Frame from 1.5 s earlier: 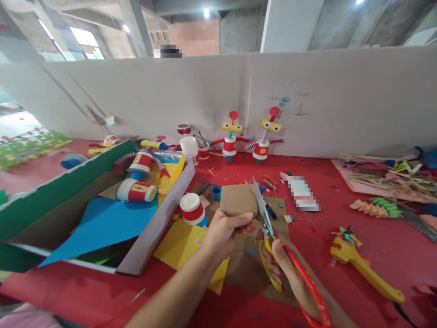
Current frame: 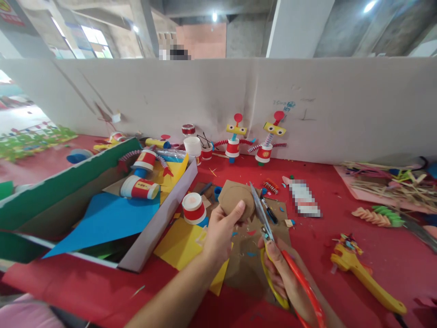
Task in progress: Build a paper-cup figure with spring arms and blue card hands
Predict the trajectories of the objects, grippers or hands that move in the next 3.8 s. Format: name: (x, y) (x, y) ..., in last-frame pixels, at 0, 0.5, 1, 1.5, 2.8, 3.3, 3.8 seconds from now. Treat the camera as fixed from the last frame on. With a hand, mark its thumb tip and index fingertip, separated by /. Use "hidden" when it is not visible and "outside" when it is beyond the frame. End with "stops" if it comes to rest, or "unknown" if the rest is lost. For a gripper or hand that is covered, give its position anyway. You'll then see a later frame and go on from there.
brown cardboard circle: (237, 200) (244, 205) (240, 203) (231, 203) (238, 207) (237, 203) (242, 211)
left hand: (247, 201)/(243, 206) (257, 211)/(251, 216) (255, 211)/(247, 214) (243, 211)/(237, 210) (252, 214)/(244, 210) (246, 204)/(240, 203) (257, 215)/(250, 214)
right hand: (267, 240)/(263, 254) (276, 241)/(269, 262) (275, 241)/(263, 253) (264, 243)/(263, 260) (272, 242)/(264, 256) (268, 245)/(265, 252) (277, 241)/(261, 248)

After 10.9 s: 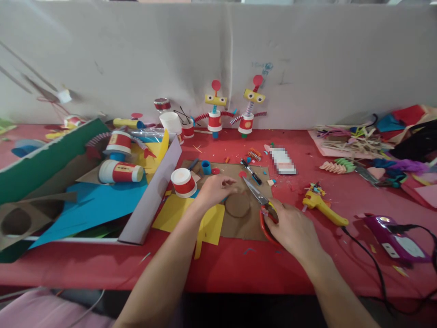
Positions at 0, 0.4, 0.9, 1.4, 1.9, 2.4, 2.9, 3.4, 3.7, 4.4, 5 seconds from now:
brown cardboard circle: (238, 204) (238, 204) (238, 204) (238, 204) (238, 204) (236, 190) (236, 201) (237, 211) stops
yellow hot glue gun: (313, 199) (313, 199) (314, 199) (314, 198) (347, 196) (333, 196) (303, 201) (263, 199) (259, 197) (262, 197) (267, 198)
left hand: (235, 192)/(239, 184) (233, 217)/(240, 197) (240, 191)/(239, 185) (224, 180)/(225, 175) (229, 185)/(230, 180) (234, 183)/(236, 177) (229, 212)/(234, 215) (240, 227)/(242, 217) (241, 228)/(241, 221) (244, 229)/(240, 224) (243, 227)/(240, 225)
right hand: (269, 212)/(269, 205) (315, 205)/(316, 194) (318, 207)/(320, 202) (318, 207)/(324, 202) (337, 209)/(340, 213) (318, 202)/(322, 214) (294, 209)/(286, 217) (263, 205)/(269, 223) (260, 204)/(266, 219) (263, 203)/(271, 220) (267, 204)/(277, 222)

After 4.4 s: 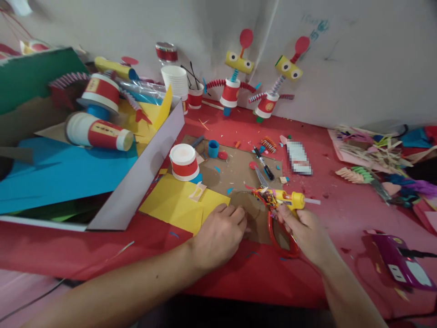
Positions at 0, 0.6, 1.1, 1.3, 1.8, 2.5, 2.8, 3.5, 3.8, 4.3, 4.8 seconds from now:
yellow hot glue gun: (283, 199) (288, 202) (292, 205) (293, 206) (298, 211) (300, 219) (302, 220) (302, 220) (304, 221) (308, 215) (282, 198)
left hand: (248, 228)/(243, 221) (248, 226)/(243, 222) (249, 226)/(241, 224) (249, 225)/(242, 225) (245, 216)/(247, 215) (228, 207)/(237, 210) (230, 209)/(236, 212) (233, 205)/(240, 204) (234, 205)/(237, 208) (231, 208)/(237, 213) (228, 219)/(232, 225)
right hand: (279, 204)/(281, 223) (283, 206)/(288, 227) (287, 210)/(293, 232) (289, 212)/(294, 232) (292, 218)/(299, 239) (296, 228)/(292, 239) (297, 229)/(294, 241) (297, 229)/(307, 254) (298, 230)/(309, 255) (298, 225)/(305, 246) (275, 205)/(281, 223)

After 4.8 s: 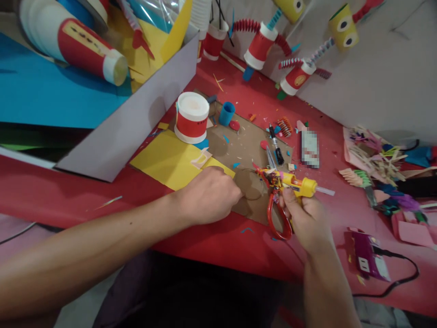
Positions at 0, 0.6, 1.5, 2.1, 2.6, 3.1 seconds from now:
yellow hot glue gun: (292, 182) (285, 178) (278, 183) (279, 188) (287, 198) (287, 204)
left hand: (229, 193)/(230, 200) (227, 194)/(232, 199) (228, 194)/(232, 199) (214, 157)/(212, 165) (215, 152)/(213, 157) (217, 159)/(213, 164)
right hand: (284, 188)/(282, 207) (276, 185)/(275, 204) (273, 190)/(281, 215) (274, 196)/(277, 217) (280, 206)/(290, 231) (279, 212)/(273, 215)

